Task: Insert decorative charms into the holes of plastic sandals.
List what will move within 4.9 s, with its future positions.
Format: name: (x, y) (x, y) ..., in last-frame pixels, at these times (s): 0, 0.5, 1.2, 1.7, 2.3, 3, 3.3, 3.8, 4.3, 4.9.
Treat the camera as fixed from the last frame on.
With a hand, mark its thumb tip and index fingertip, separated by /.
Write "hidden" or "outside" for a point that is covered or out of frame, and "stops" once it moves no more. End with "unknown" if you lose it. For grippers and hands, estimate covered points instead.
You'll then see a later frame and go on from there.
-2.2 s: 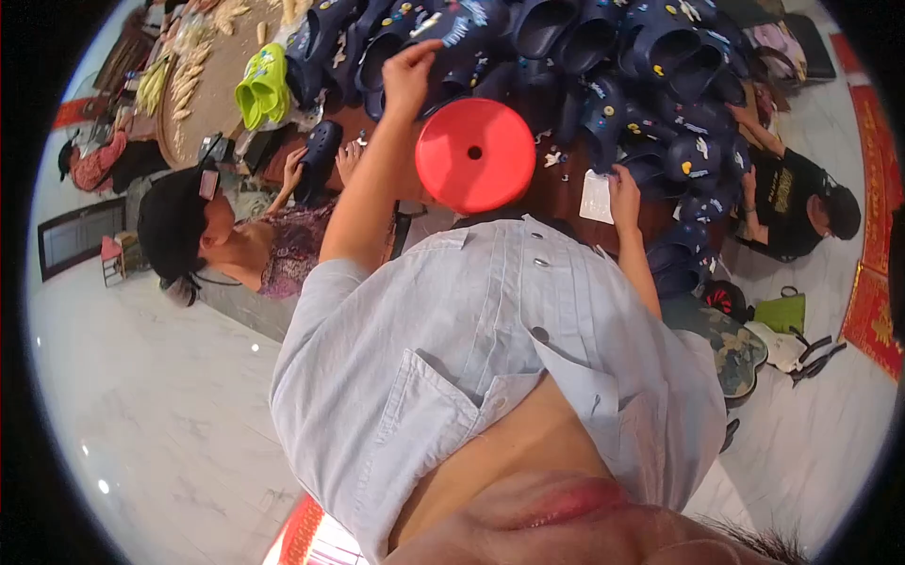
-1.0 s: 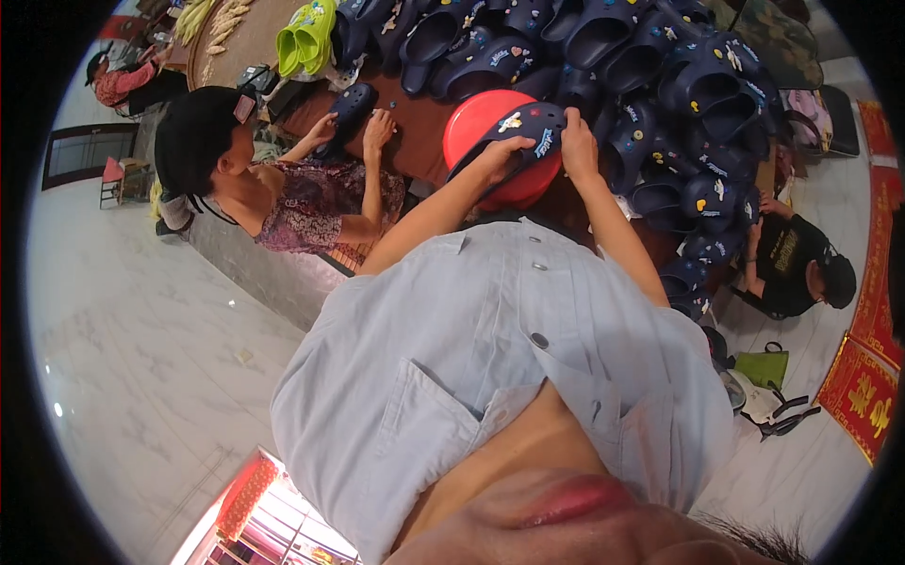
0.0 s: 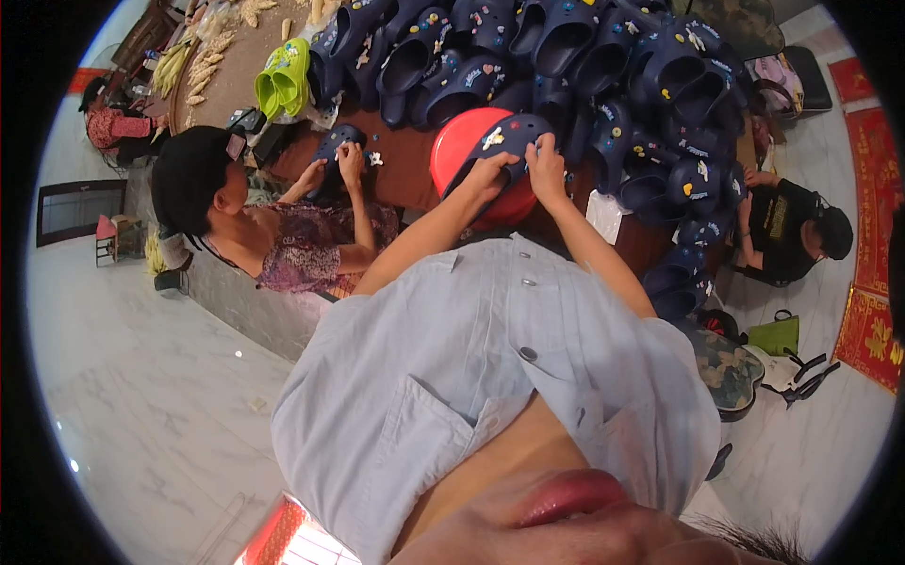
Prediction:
navy plastic sandal: (498, 153) (498, 153) (489, 159) (488, 158) (487, 159) (492, 161) (488, 161) (487, 163) (491, 162) (482, 167)
blue lettering charm: (532, 155) (550, 144) hidden hidden hidden hidden hidden hidden hidden hidden
left hand: (516, 159)/(516, 150) (517, 160)/(522, 147) (516, 168)/(521, 148) (517, 165)/(519, 153) (511, 165)/(516, 157) (520, 173)/(525, 157) (509, 172)/(513, 158) (500, 144)/(510, 144) (485, 143)/(495, 144) (474, 139)/(493, 134)
right hand: (527, 145)/(540, 143) (560, 133)/(558, 128) (515, 123)/(522, 116) (514, 126)/(520, 120) (516, 127)/(518, 120) (522, 128)/(542, 122) (521, 126)/(525, 121) (521, 129)/(525, 127) (515, 124)/(519, 116) (498, 138)/(501, 130)

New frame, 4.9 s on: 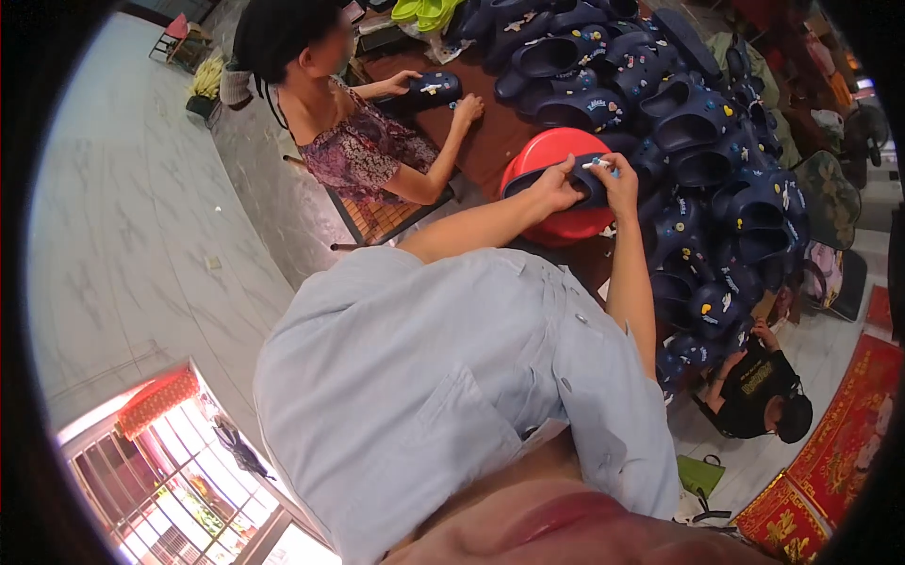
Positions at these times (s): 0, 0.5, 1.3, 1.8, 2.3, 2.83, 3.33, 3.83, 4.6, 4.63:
navy plastic sandal: (563, 182) (581, 161) (580, 156) (577, 157) (575, 160) (567, 162) (567, 159) (569, 159) (571, 169) (571, 168)
blue lettering charm: hidden (608, 195) (578, 207) (558, 214) stops
white cartoon charm: (597, 164) (591, 187) (546, 187) hidden hidden hidden hidden hidden hidden hidden
small yellow charm: hidden hidden hidden hidden hidden hidden (738, 219) (687, 223) (566, 184) (567, 183)
left hand: (570, 154)/(587, 161) (577, 170)/(582, 170) (514, 178)/(527, 166) (549, 208)/(562, 177) (544, 215)/(556, 184) (538, 211)/(548, 179) (540, 211)/(552, 179) (544, 210)/(555, 178) (538, 199)/(551, 176) (539, 197)/(552, 172)
right hand: (593, 168)/(599, 164) (586, 190)/(591, 188) (542, 190)/(556, 170) (639, 200)/(644, 194) (735, 222)/(738, 229) (713, 216)/(723, 219) (721, 226)/(730, 221) (675, 224)/(687, 218) (567, 214)/(572, 192) (568, 213)/(575, 193)

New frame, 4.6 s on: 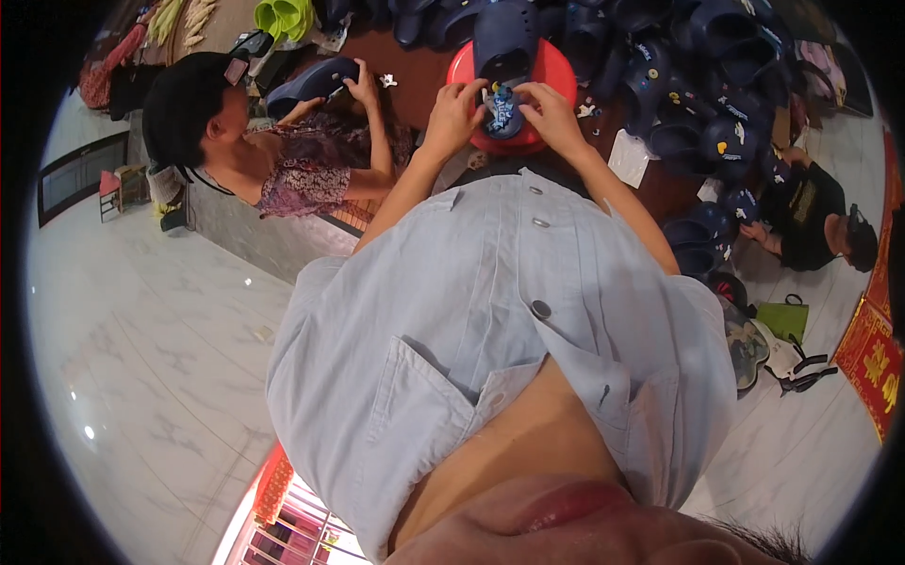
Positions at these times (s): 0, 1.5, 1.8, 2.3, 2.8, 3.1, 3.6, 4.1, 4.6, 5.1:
navy plastic sandal: (503, 68) (474, 75) (467, 75) (478, 72) (482, 80) (489, 79) stops
navy plastic sandal: hidden (689, 247) (685, 230) (693, 257) (719, 200) (623, 120) (556, 86) stops
small yellow charm: (498, 86) (484, 102) stops
left hand: (487, 112)/(485, 82) (452, 95)/(445, 54) (460, 91)/(451, 58) (452, 97)/(441, 77) (461, 97)/(448, 76) (469, 96)/(456, 76) (476, 99)/(463, 76) (477, 99)/(462, 73) (473, 104)/(463, 85) (474, 91)/(460, 66)
right hand: (523, 111)/(517, 89) (658, 235)/(666, 235) (704, 247)/(703, 245) (720, 250)/(719, 249) (729, 213)/(741, 206) (637, 122)/(641, 102) (545, 103)/(544, 72) (575, 109)/(580, 84) (573, 112)/(576, 86) (597, 83)/(600, 76)

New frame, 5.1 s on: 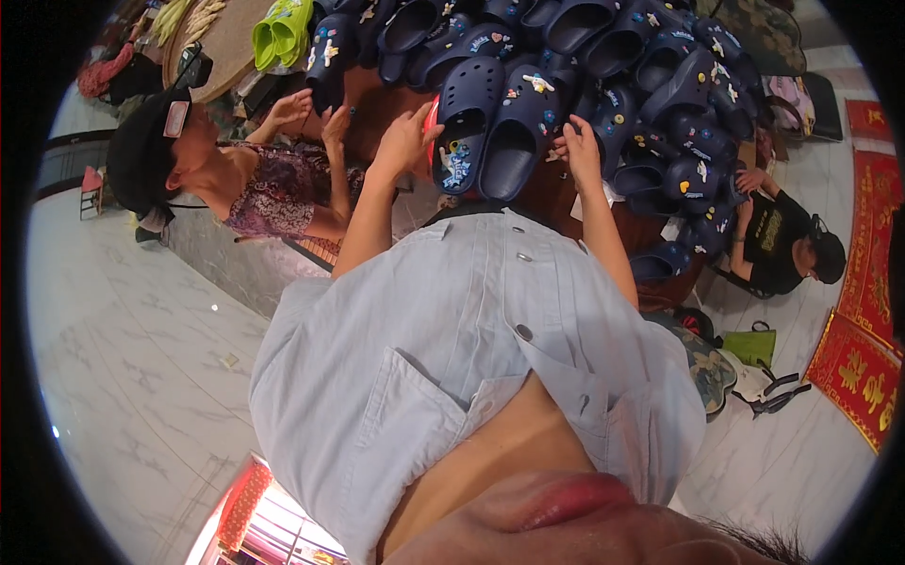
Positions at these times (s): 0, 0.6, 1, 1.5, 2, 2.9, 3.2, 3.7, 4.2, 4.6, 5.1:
white cartoon charm: (539, 83) (539, 79) (530, 99) (517, 129) (503, 163) stops
small round blue charm: (549, 116) (549, 116) (549, 116) (549, 116) (546, 113) (555, 122) (510, 158) (510, 180) stops
left hand: (445, 131)/(434, 106) (506, 126)/(522, 94) (507, 121)/(521, 93) (501, 124)/(516, 94) stops
right hand: (564, 125)/(567, 118) (527, 78)/(552, 75) (549, 79)/(553, 73) (517, 162)/(515, 145) (539, 127)/(552, 124) (558, 120)/(557, 115) (513, 161)/(513, 147) (532, 131)/(539, 131) (537, 112)/(547, 116) (542, 124)/(546, 125) (551, 143)/(544, 139)

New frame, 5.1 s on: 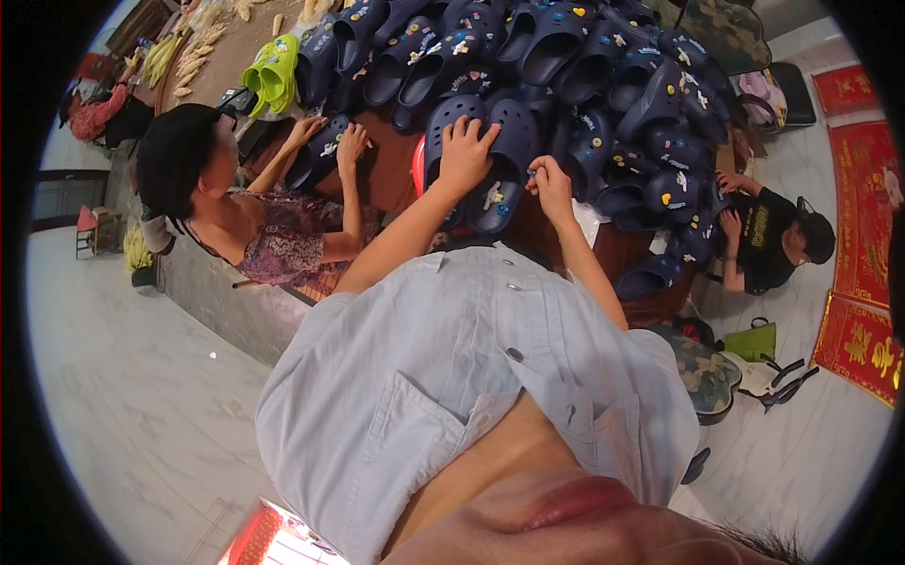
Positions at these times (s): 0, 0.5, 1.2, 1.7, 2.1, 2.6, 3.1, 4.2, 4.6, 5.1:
left hand: (487, 157)/(498, 128) (489, 160)/(489, 117) (486, 167)/(476, 129) stops
right hand: (538, 172)/(531, 169) (493, 208)/(494, 197) (491, 134)/(490, 129) (488, 137)/(494, 131) (486, 140)/(492, 133) (489, 135)/(490, 127) (496, 134)/(495, 122) (493, 139)/(497, 134) stops

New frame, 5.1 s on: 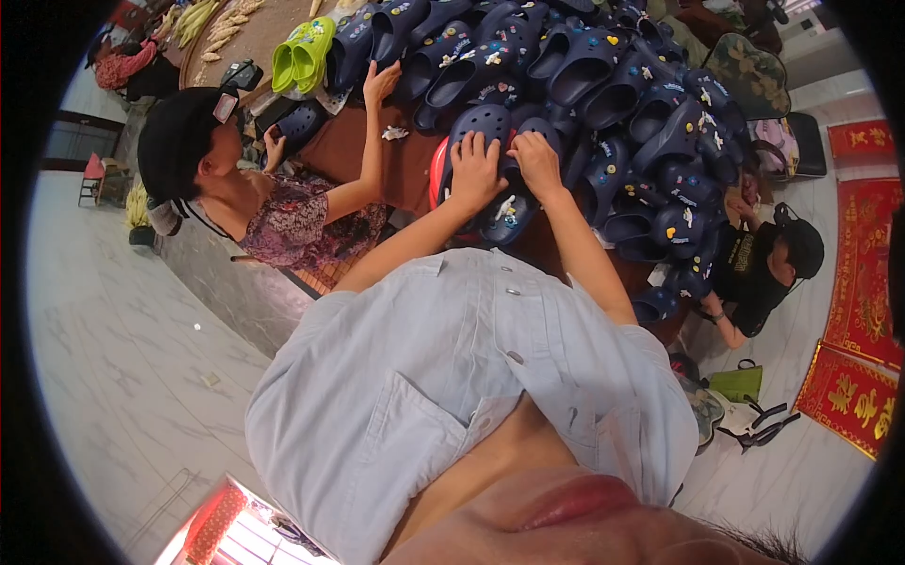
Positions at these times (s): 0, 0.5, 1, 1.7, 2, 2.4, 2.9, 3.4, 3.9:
left hand: (503, 180)/(498, 141) (502, 180)/(497, 141) (503, 178)/(496, 139) (504, 180)/(497, 140) (505, 178)/(497, 140) (500, 178)/(494, 140) (455, 161)/(453, 143) (445, 155)/(447, 144) (445, 128)/(442, 122)
right hand: (510, 154)/(517, 150) (505, 218)/(503, 211) (533, 154)/(544, 152) (519, 142)/(524, 133) (538, 140)/(533, 138) (506, 207)/(506, 200) (503, 207)/(503, 204) (506, 206)/(507, 202) (519, 182)/(520, 168)

